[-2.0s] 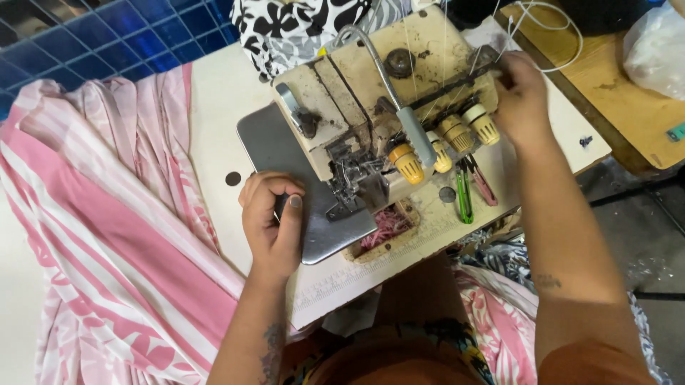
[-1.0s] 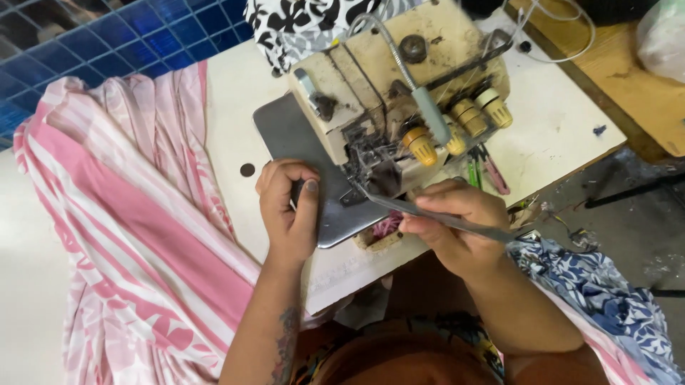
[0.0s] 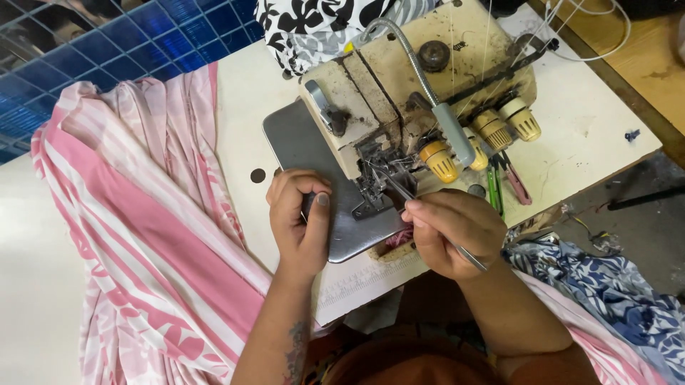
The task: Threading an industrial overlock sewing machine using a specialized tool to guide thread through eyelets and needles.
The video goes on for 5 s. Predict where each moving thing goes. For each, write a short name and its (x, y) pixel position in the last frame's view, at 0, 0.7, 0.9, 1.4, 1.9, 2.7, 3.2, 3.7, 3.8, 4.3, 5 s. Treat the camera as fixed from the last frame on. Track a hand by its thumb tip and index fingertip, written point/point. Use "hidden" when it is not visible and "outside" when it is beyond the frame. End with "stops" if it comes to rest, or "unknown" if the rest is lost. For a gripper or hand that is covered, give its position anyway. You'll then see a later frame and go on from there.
long metal tweezers: (430, 216) (430, 221) (427, 221) (428, 249) (416, 229) (399, 188) (398, 193) (473, 131) (486, 120) (541, 74) hidden
white sewing thread: hidden (394, 173) (391, 173) (381, 181) (382, 169) (377, 161) (376, 165) (378, 217) (369, 213) (423, 267) (396, 245)
left hand: (322, 193)/(328, 195) (322, 192)/(329, 196) (322, 193)/(328, 195) (321, 192)/(326, 197) (321, 191)/(327, 196) (324, 188)/(330, 195) (325, 186)/(331, 189) (365, 192)/(378, 195) (364, 201)/(369, 197) (458, 376)/(458, 371) (409, 305)/(414, 296)
right hand: (420, 213)/(406, 204) (420, 215)/(403, 204) (422, 211)/(402, 202) (419, 270)/(414, 255) (431, 252)/(419, 234) (411, 209)/(401, 173) (418, 215)/(400, 187) (446, 260)/(422, 234) (481, 250)/(464, 232) (513, 72)/(506, 85) (504, 81)/(496, 80)

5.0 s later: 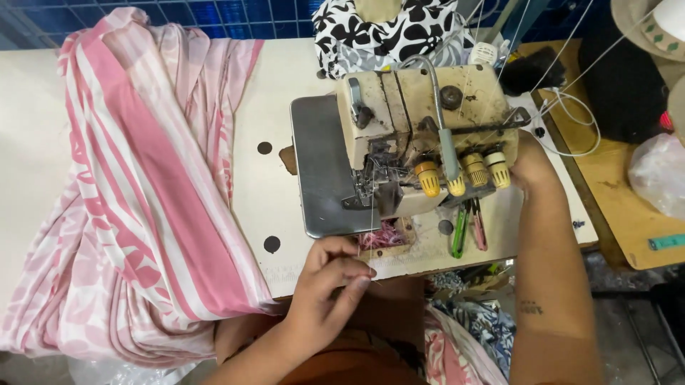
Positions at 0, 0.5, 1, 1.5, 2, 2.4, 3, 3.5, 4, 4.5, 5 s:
long metal tweezers: hidden hidden hidden hidden hidden (551, 181) hidden hidden hidden hidden (541, 247)
pink thread snips: (478, 228) (478, 228) (478, 228) (478, 228) (478, 228) (478, 228) (460, 260) (368, 313) (479, 245) (482, 225) (482, 225)
white sewing thread: (371, 222) (372, 213) (370, 214) (368, 212) (367, 211) (369, 215) (363, 247) (367, 245) (370, 292) (372, 256) (375, 210)
left hand: (364, 278)/(371, 272) (372, 281)/(372, 281) (354, 255)/(358, 269) (353, 252)/(358, 266) (355, 255)/(358, 265) (354, 259)/(362, 239) (357, 302)/(366, 308) (347, 314)/(355, 321) (338, 320)/(334, 309) (397, 224)/(409, 217) (372, 241)/(377, 230)
right hand: (492, 140)/(487, 138) (497, 141)/(487, 145) (489, 135)/(484, 148) (476, 151)/(470, 156) (494, 135)/(485, 138) (535, 168)/(525, 185) (460, 271)/(451, 271) (356, 289)/(375, 291) (471, 240)/(473, 243) (512, 224)/(505, 211) (521, 256)/(591, 245)

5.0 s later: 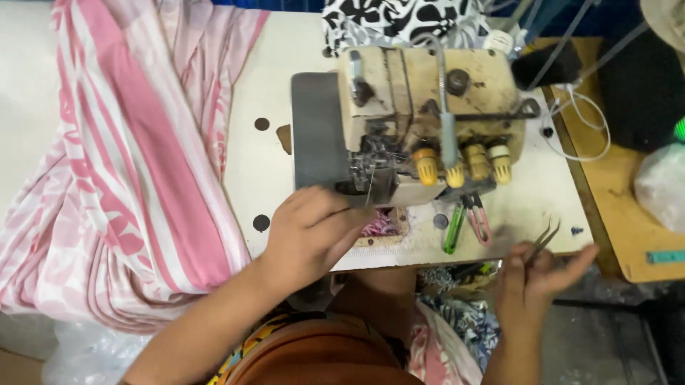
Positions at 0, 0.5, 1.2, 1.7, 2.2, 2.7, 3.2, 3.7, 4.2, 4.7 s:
long metal tweezers: (538, 248) (435, 296) (331, 243) (316, 243) (402, 226) (387, 229) (386, 229) (384, 228) (380, 225) (380, 224)
white sewing thread: (369, 190) (316, 178) (290, 183) (290, 192) (374, 170) stops
left hand: (364, 224)/(370, 213) (278, 208)/(282, 197) (253, 206)/(255, 201) (255, 202)/(269, 197) (298, 207)/(304, 190) (304, 208)/(308, 191) stops
right hand: (517, 255)/(590, 250) (466, 328)/(436, 293) (312, 238)/(310, 230) (297, 229)/(290, 227) (392, 212)/(385, 203) (369, 204)/(369, 198) (368, 202)/(367, 197) (369, 203)/(366, 197) (363, 197)/(360, 191) (362, 196)/(360, 193)

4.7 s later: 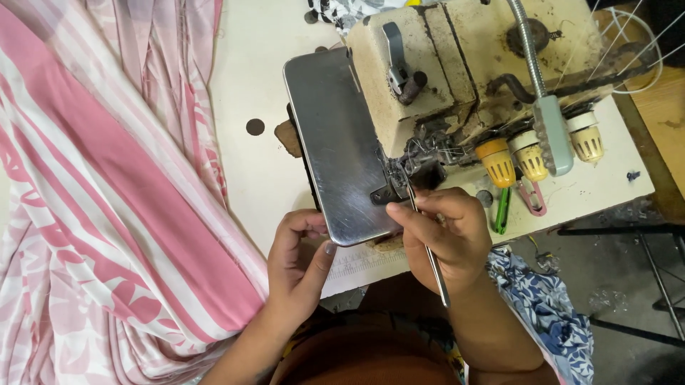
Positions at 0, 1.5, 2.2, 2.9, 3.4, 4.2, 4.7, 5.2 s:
long metal tweezers: (427, 240) (423, 241) (421, 239) (437, 353) (313, 184) (339, 149) stops
left hand: (329, 243)/(326, 218) (330, 243)/(327, 219) (329, 244)/(327, 221) (343, 300)/(343, 301) (304, 192)/(321, 185) (331, 143)/(331, 124) (331, 139)/(332, 116) (336, 142)/(340, 117)
right hand: (395, 206)/(396, 207) (392, 203)/(391, 202) (400, 198)/(389, 200) (403, 326)/(399, 284) (413, 282)/(434, 229) (406, 272)/(426, 233) stops

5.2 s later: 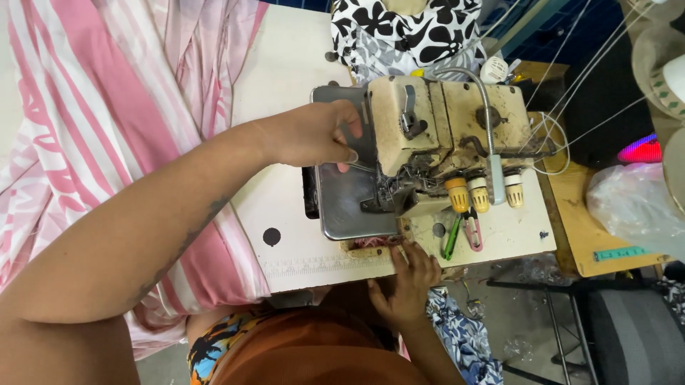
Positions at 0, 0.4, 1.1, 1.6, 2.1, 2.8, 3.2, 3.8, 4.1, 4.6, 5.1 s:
long metal tweezers: (353, 164) (354, 162) (357, 165) (358, 164) (341, 144) (353, 170) (350, 158) (290, 172) (410, 246) (437, 240) (444, 235)
white sewing thread: hidden hidden hidden hidden hidden (380, 174) (373, 162) (363, 152) (363, 152) hidden hidden
left hand: (353, 158)/(356, 141) (349, 153)/(358, 136) (349, 157)/(357, 141) (352, 162)/(360, 144) (331, 136)/(336, 123) (346, 161)/(352, 145) (337, 151)/(347, 133) (276, 192)/(272, 157) (390, 294)/(402, 248) (369, 202)/(380, 151) (371, 203)/(379, 155)
right hand: (371, 280)/(393, 248) (371, 280)/(393, 247) (369, 280)/(394, 249) (369, 280)/(393, 249) (373, 279)/(393, 249) (372, 280)/(394, 248) (373, 280)/(394, 248) (395, 286)/(426, 261) (378, 289)/(387, 263) (424, 236)/(428, 219) (432, 229)/(434, 218)

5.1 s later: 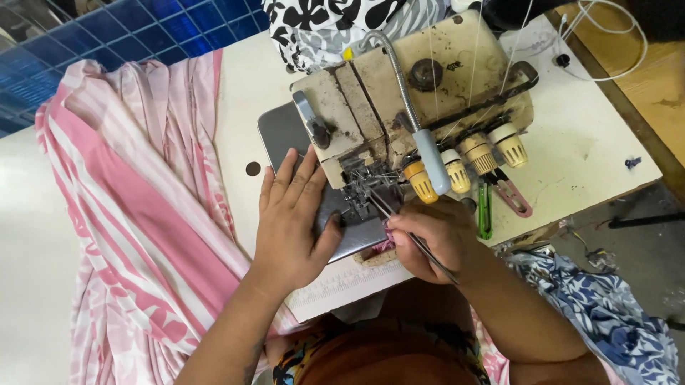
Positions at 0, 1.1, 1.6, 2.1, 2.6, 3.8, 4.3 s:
long metal tweezers: (413, 236) (403, 234) (406, 233) (403, 234) (402, 235) (498, 252) (501, 257)
left hand: (336, 219)/(326, 166) (336, 220)/(325, 168) (336, 220)/(325, 165) (337, 216)/(319, 159) (327, 213)/(315, 151) (321, 168)/(316, 117) (240, 305)/(215, 293)
right hand: (397, 234)/(395, 221) (395, 236)/(392, 226) (396, 237)/(395, 221) (393, 238)/(390, 222) (393, 238)/(396, 220) (491, 257)/(487, 241) (488, 250)/(483, 227)

